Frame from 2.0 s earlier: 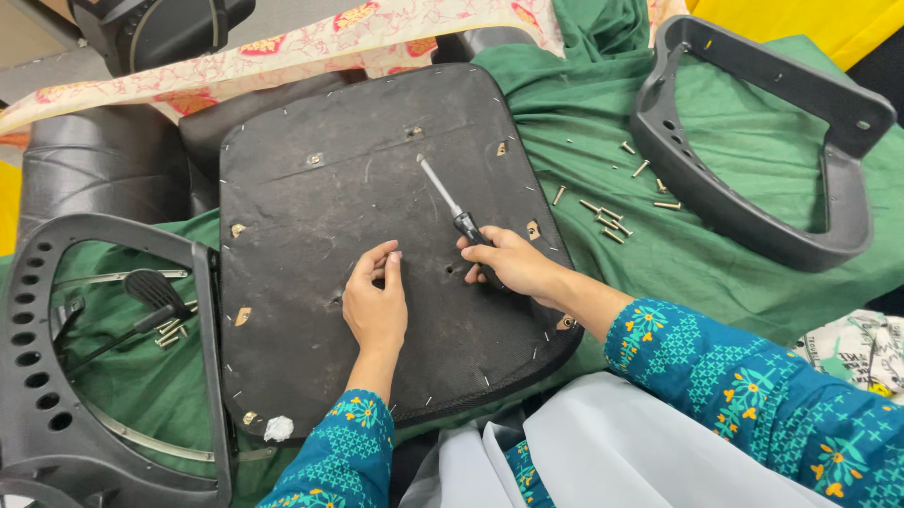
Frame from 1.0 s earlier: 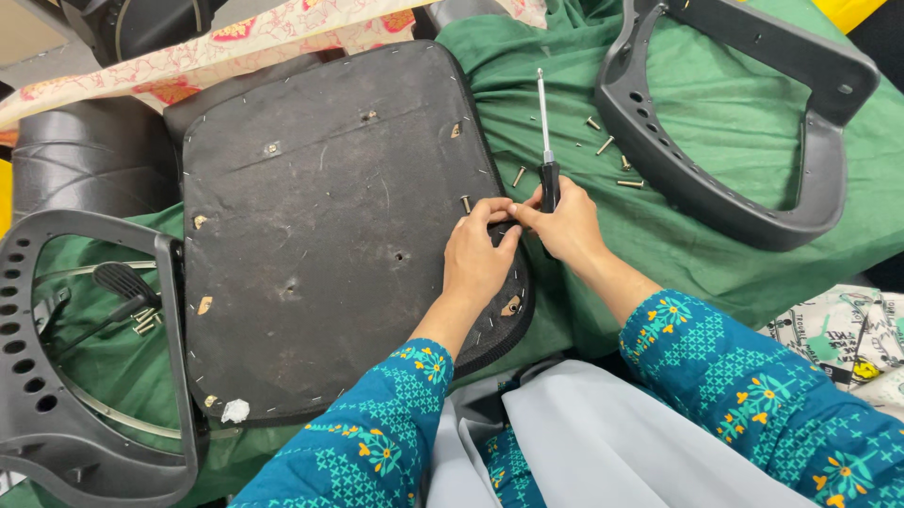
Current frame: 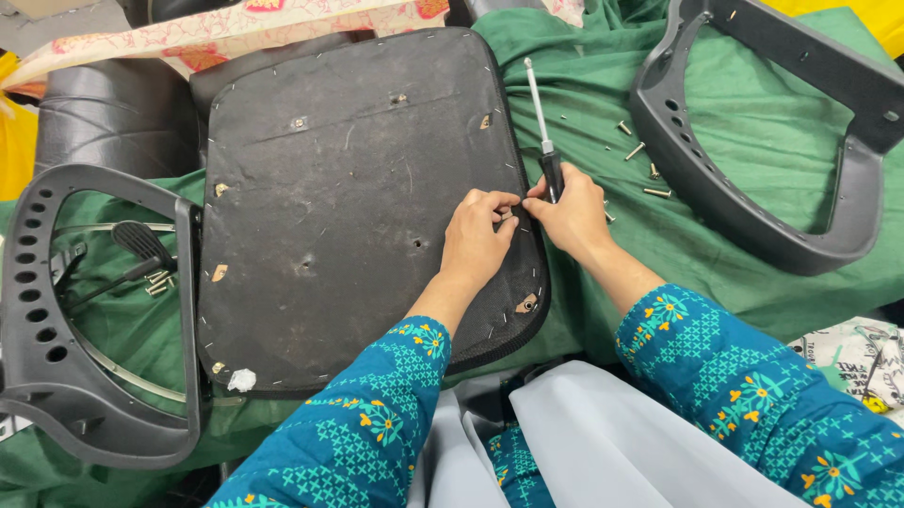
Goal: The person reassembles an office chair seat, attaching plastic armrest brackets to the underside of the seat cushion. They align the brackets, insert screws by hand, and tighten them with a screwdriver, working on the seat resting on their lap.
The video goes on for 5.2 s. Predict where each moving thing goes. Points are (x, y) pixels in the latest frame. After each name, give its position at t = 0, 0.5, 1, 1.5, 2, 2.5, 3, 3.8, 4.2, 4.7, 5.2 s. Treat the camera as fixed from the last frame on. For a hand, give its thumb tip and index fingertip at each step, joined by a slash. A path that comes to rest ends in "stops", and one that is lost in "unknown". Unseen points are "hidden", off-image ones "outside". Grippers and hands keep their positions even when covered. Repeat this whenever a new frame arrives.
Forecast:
black-handled screwdriver: (547, 145) (564, 132) (420, 169) (347, 205) (264, 187) (202, 162) (151, 164) (129, 164) stops
left hand: (513, 219)/(515, 200) (466, 229)/(432, 188) (392, 230)/(352, 199) (331, 234)/(291, 209) (287, 221)/(236, 200) (271, 218)/(222, 200) (267, 217)/(211, 196) (272, 216)/(210, 193) (271, 215)/(206, 193) stops
right hand: (528, 202)/(543, 193) (543, 178)/(556, 177) (418, 211)/(432, 210) (365, 236)/(375, 223) (290, 214)/(292, 184) (204, 147)/(204, 104) (150, 165)/(119, 111) (127, 169)/(78, 121) (122, 164)/(73, 114) (122, 161)/(69, 112) (124, 154)/(69, 104)

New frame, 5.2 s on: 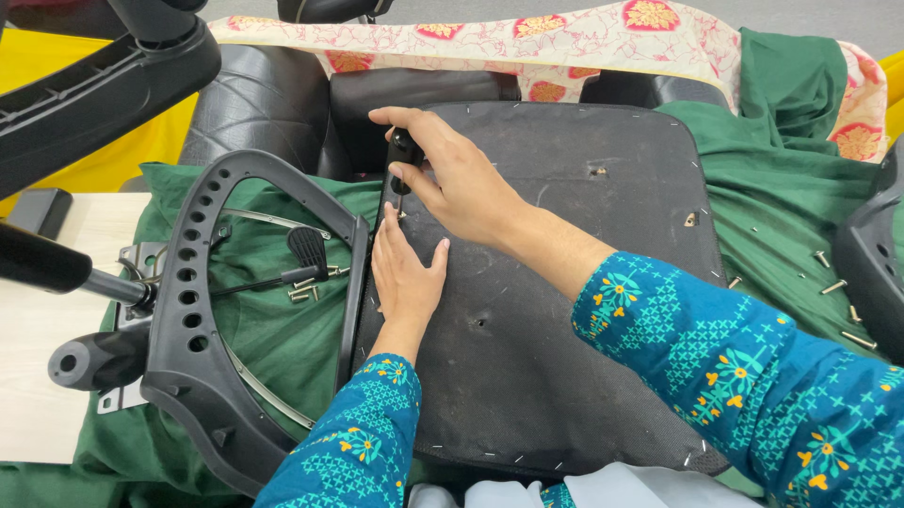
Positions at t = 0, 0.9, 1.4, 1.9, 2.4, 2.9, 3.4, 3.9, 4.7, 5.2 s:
right hand: (397, 171)/(377, 114) (381, 150)/(374, 110) (380, 143)/(387, 109) (379, 149)/(389, 125) (389, 143)/(392, 115) (396, 143)/(383, 111) (399, 138)/(391, 106) (391, 142)/(393, 121) (400, 138)/(396, 111) (388, 146)/(398, 123)

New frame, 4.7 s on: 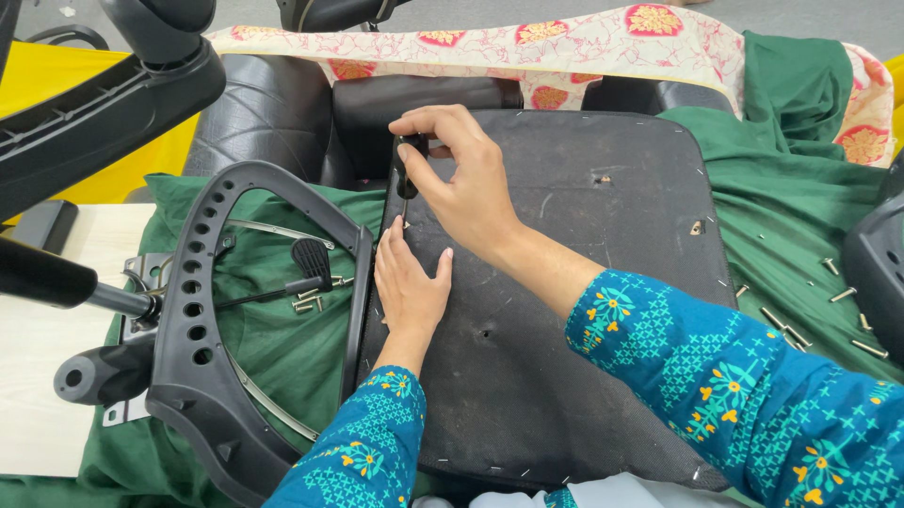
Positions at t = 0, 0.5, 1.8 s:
right hand: (404, 153)/(400, 126) (392, 161)/(402, 138) (408, 173)/(406, 135)

